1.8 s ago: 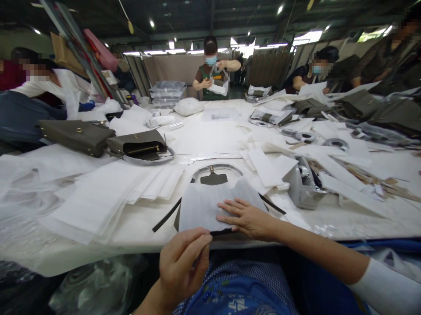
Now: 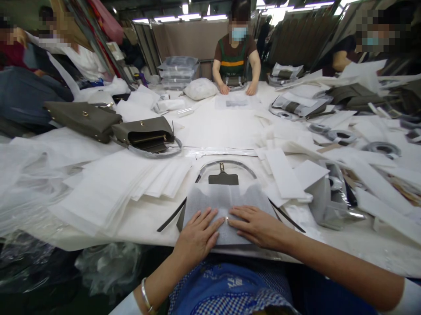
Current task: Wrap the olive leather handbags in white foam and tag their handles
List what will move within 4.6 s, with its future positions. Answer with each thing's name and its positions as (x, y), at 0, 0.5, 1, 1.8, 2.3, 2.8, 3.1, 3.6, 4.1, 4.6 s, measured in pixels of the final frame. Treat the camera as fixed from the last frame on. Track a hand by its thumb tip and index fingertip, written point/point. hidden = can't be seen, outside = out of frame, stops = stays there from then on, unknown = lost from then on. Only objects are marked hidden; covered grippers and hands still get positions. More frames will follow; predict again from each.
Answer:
large white foam sheet: (226, 212) (228, 204) (226, 190) (224, 176) (224, 179) (225, 182) (236, 193) (240, 211) (227, 236) (227, 236)
left hand: (215, 233)/(224, 219) (217, 236)/(224, 215) (208, 223)/(215, 210) (216, 197)/(213, 192) (220, 195)/(211, 199) (223, 204)/(228, 204) (225, 226)/(230, 210) (227, 233)/(233, 209) stops
right hand: (239, 233)/(227, 222) (240, 234)/(227, 214) (241, 230)/(231, 206) (235, 198)/(238, 197) (232, 197)/(238, 198) (230, 199)/(237, 198) (230, 196)/(236, 195) (267, 171)/(265, 162) (293, 166)/(295, 149) (224, 174)/(221, 168)

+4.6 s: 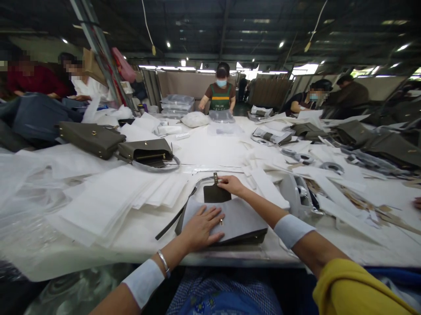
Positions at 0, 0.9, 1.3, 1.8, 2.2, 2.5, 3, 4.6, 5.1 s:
folded white foam strip: (268, 187) (268, 187) (268, 187) (268, 187) (268, 187) (275, 193) (222, 216) stops
left hand: (223, 236)/(225, 216) (218, 238)/(226, 228) (220, 238)/(225, 231) stops
right hand: (217, 185)/(215, 180) (230, 222)/(217, 217) (230, 223)/(217, 217) (222, 223)/(220, 225) (249, 188)/(246, 183) (268, 188)/(273, 175) (229, 228)/(216, 221) outside outside

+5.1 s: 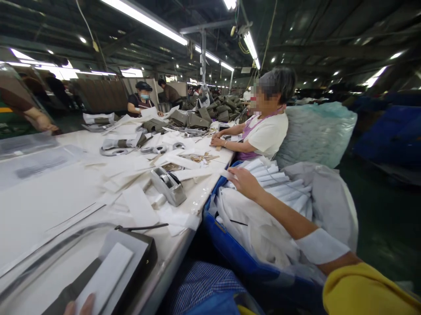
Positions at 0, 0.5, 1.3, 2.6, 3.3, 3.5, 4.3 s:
olive leather handbag: (102, 280) (102, 280) (102, 280) (102, 280) outside outside outside
large white foam sheet: (109, 278) (109, 278) (109, 278) (109, 278) outside outside outside
folded white foam strip: (102, 282) (102, 282) (102, 282) (102, 282) outside outside outside
white foam roll: (240, 181) outside outside hidden hidden hidden hidden
right hand: (230, 179)/(227, 173) outside outside (155, 259)/(152, 240) (86, 288)/(102, 266) (102, 269)/(102, 263) (147, 175)/(134, 170)

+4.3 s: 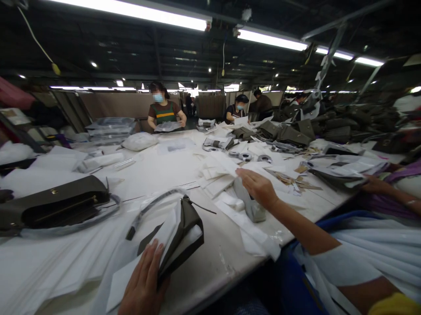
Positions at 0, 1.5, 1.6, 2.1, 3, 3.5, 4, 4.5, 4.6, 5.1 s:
olive leather handbag: (164, 245) (160, 250) (160, 252) (161, 252) (173, 258) stops
large white foam sheet: (150, 252) (143, 262) (144, 263) (147, 264) (170, 264) stops
folded white foam strip: (146, 258) (143, 263) (143, 265) (147, 263) (173, 261) stops
piece of clear tape: (241, 178) outside stops
left hand: (161, 270)/(160, 247) (161, 267)/(159, 244) (161, 268)/(159, 244) (161, 268)/(164, 242) (182, 277)/(196, 256) (181, 280)/(197, 256) (184, 278)/(196, 255) stops
right hand: (244, 180)/(236, 172) (209, 248)/(207, 226) (203, 249)/(202, 226) (196, 240)/(189, 233) (218, 257)/(205, 257) (207, 253)/(200, 247) (192, 217)/(188, 210) (179, 204)/(179, 200) (185, 203)/(180, 199) (183, 200)/(183, 201)

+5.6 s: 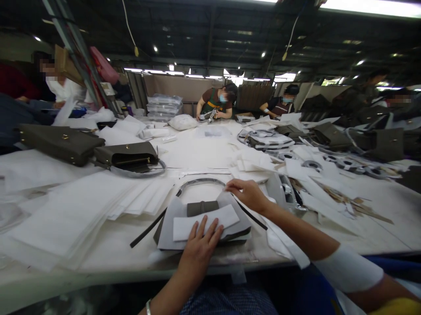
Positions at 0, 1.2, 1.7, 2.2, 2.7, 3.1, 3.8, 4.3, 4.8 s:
left hand: (205, 240)/(223, 226) (229, 247)/(234, 229) (228, 245)/(234, 231) (227, 247)/(233, 231) (226, 245)/(234, 230) (227, 245)/(234, 231) (233, 242)/(235, 229) (234, 243)/(236, 231) (228, 240)/(235, 230)
right hand: (227, 189)/(225, 191) (234, 228)/(228, 226) (219, 212)/(220, 212) unknown

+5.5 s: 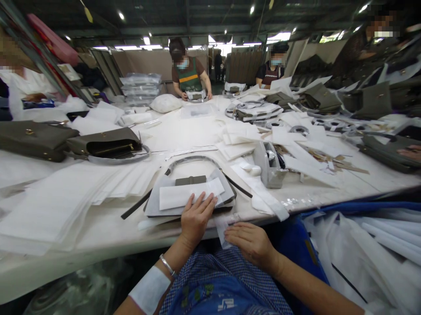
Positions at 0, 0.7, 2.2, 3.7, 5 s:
piece of clear tape: (224, 233) (216, 199) (217, 198) (217, 198) hidden
piece of clear tape: hidden hidden (280, 167) (296, 192) (211, 198)
right hand: (236, 239)/(224, 239) (213, 193)/(214, 194) (279, 157)/(279, 164) (298, 189)/(293, 187) (216, 202)/(214, 197)

